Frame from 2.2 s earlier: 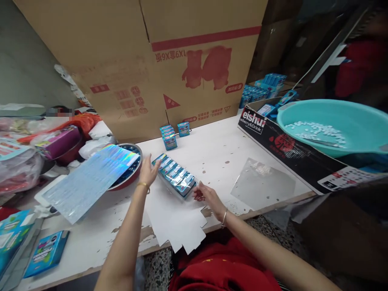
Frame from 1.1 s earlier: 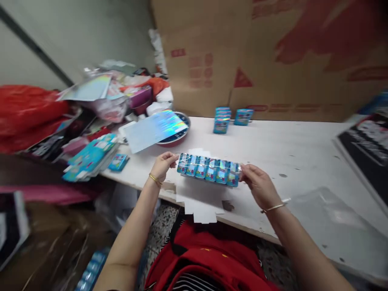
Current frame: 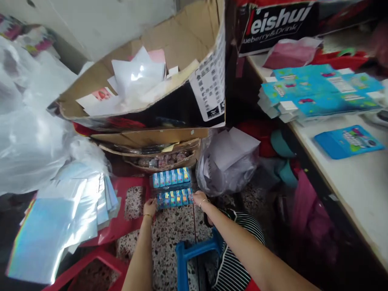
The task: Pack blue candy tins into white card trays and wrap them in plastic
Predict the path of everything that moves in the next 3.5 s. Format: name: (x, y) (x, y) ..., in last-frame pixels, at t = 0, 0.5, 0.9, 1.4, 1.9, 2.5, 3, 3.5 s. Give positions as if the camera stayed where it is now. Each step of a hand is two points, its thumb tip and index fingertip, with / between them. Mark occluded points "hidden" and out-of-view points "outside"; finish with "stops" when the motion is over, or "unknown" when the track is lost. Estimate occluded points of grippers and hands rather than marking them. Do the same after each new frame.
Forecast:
wrapped tray of blue candy tins: (174, 198) (208, 222) (284, 275) hidden hidden hidden hidden hidden
right hand: (186, 192)/(191, 199) (235, 239)/(229, 229) unknown

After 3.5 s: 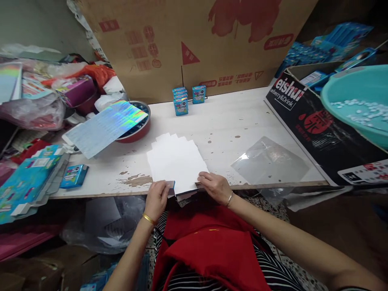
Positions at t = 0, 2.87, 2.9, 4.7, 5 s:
white and blue card tray: (177, 164) hidden hidden (185, 151) (189, 151)

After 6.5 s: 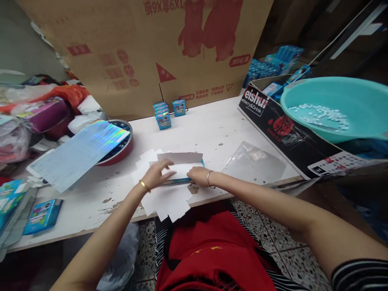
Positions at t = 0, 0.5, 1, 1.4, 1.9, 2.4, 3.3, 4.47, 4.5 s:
white and blue card tray: (180, 169) (177, 174) (178, 176) (179, 176) (185, 177) (187, 177) (184, 182) (181, 178) (181, 179)
left hand: (173, 168)/(173, 164) (167, 164)/(169, 164) (168, 162)/(170, 158) (171, 176)/(177, 167) (173, 170)/(172, 169) (174, 168)/(179, 167) (176, 188)/(170, 169) (183, 202)/(183, 203) (184, 202)/(184, 202)
right hand: (191, 181)/(191, 179) (193, 180)/(192, 180) (188, 159)/(186, 156) (191, 167)/(186, 161) (190, 168)/(184, 162) (190, 161)/(184, 162) (214, 194)/(201, 188) (205, 203)/(192, 196) (207, 205)/(192, 196)

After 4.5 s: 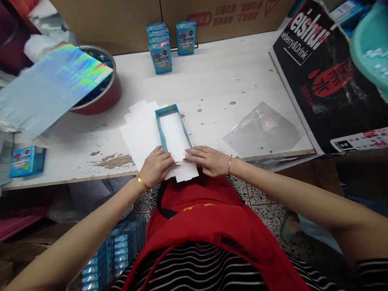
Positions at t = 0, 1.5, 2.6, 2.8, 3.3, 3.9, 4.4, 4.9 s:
white and blue card tray: (174, 139) (173, 131) (161, 134) (159, 129) (170, 140) (177, 136) stops
blue candy tin: (28, 162) (28, 162) (28, 162) (28, 162) (28, 162) (35, 170) (145, 115) (160, 68)
bunch of blue candy tins: (161, 57) (161, 57) (161, 57) (161, 57) (161, 57) (161, 57) (161, 57) (150, 44)
right hand: (199, 168)/(185, 158) (185, 153)/(182, 141) (180, 146)/(177, 133) (179, 141)/(172, 134) (184, 149)/(180, 144) (182, 150)/(188, 133) (130, 123)/(136, 111) (155, 72)/(165, 52)

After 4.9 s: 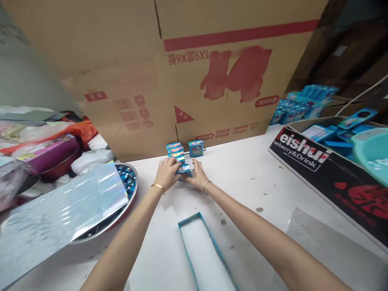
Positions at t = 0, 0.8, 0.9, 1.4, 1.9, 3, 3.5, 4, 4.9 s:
blue candy tin: (184, 171) (187, 169) (188, 170) (188, 170) (198, 239) (206, 234) stops
bunch of blue candy tins: (178, 159) (183, 159) (185, 161) (184, 162) (196, 215) (198, 209) stops
bunch of blue candy tins: (175, 149) (175, 149) (175, 149) (175, 149) (175, 149) (176, 151) (201, 151) (206, 153) hidden
left hand: (180, 175)/(181, 166) (186, 176)/(183, 155) (188, 177)/(184, 155) (188, 178)/(185, 154) (198, 246)/(183, 190) (178, 154)/(173, 140) (203, 157)/(202, 142) (206, 159)/(207, 130) unknown
right hand: (182, 179)/(190, 161) (197, 198)/(203, 172) (206, 220)/(211, 189) (217, 248)/(209, 220) (221, 255)/(212, 220) (204, 244)/(210, 223) unknown

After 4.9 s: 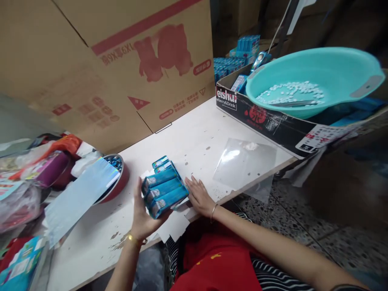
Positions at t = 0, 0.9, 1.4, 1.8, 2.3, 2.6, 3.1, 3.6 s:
clear plastic wrapper: (244, 163) (244, 163) (245, 159) (245, 159) (231, 165) (228, 168) (229, 172) (257, 144)
right hand: (189, 194)/(185, 180) (187, 205)/(182, 186) (227, 174)/(224, 162) (226, 163)/(220, 159) (222, 169)/(216, 164) (225, 174)/(217, 173) (222, 186)/(221, 160) (273, 138)/(251, 118)

